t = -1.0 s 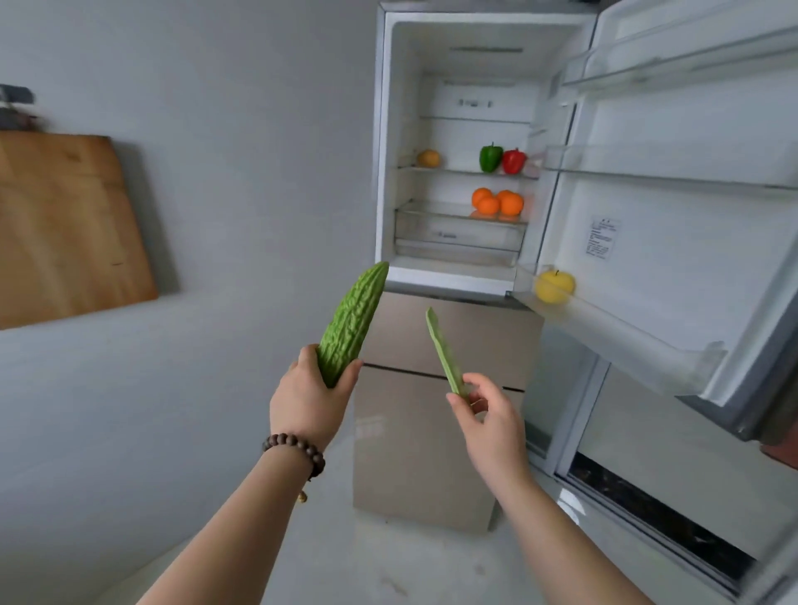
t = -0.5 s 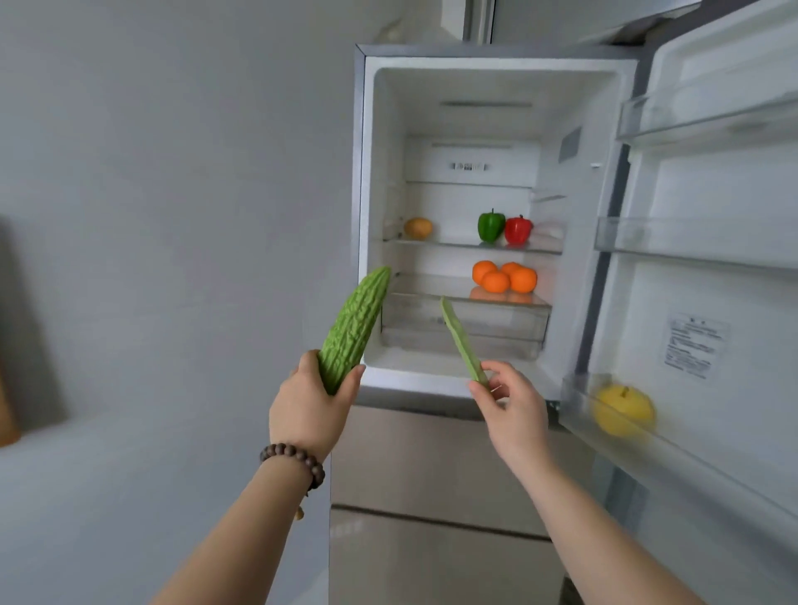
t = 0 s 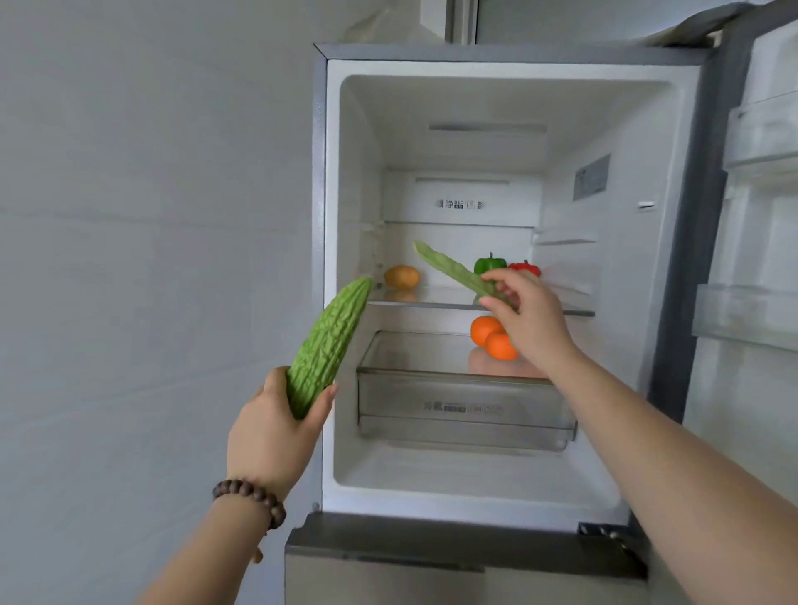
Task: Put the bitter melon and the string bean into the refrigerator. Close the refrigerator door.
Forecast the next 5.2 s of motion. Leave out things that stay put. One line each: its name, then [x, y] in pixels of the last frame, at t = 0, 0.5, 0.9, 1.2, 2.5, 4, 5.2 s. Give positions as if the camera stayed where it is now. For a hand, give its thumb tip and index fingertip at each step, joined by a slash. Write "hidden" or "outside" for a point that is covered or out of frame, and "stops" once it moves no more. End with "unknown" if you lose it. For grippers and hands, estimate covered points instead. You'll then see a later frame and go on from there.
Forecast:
green bitter melon: [327, 348] [332, 300] [330, 299] [361, 284] [473, 288] [447, 283] [447, 283]
green string bean: [459, 273] [431, 284] [419, 287] [426, 287] hidden hidden hidden
refrigerator door: [751, 318] [751, 318] [751, 318] [751, 318] [751, 318] [751, 318] outside
left hand: [333, 384]/[303, 388] [355, 330]/[330, 323] [352, 327]/[329, 313] [377, 314]/[353, 302] [466, 291]/[467, 267] [458, 329]/[444, 305] outside
right hand: [481, 302]/[479, 281] [441, 290]/[438, 282] [426, 291]/[423, 283] [415, 275]/[413, 255] [505, 314]/[509, 306] [528, 367]/[539, 352] outside

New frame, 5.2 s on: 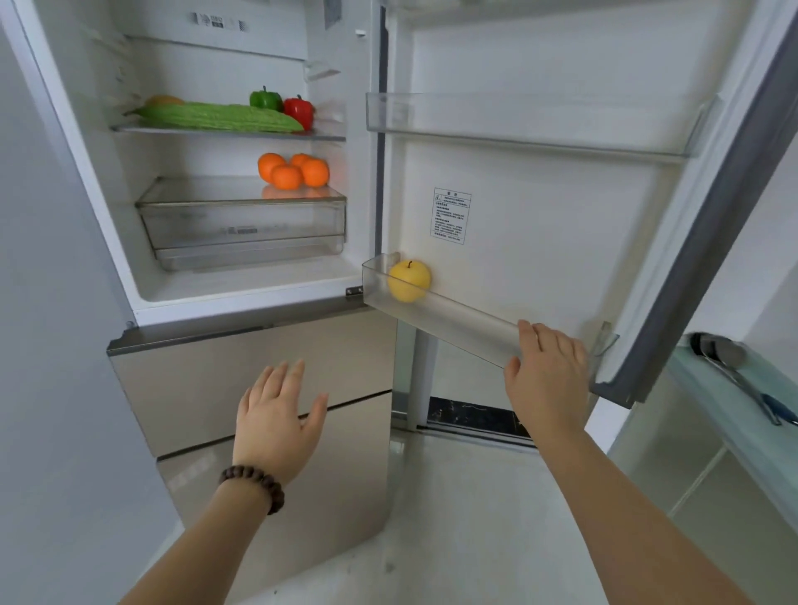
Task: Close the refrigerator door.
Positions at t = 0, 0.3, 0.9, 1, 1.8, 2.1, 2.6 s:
refrigerator door: [561, 175] [534, 181] [356, 171] [323, 164] [140, 146] [145, 149] [178, 163]
left hand: [322, 390]/[298, 355] [258, 399]/[234, 362] [21, 396]/[22, 347] outside outside outside outside
right hand: [522, 359]/[528, 328] [473, 378]/[488, 338] [218, 377]/[255, 343] [171, 377]/[210, 335] [80, 381]/[80, 321] [72, 354]/[66, 302] [79, 288]/[78, 264]

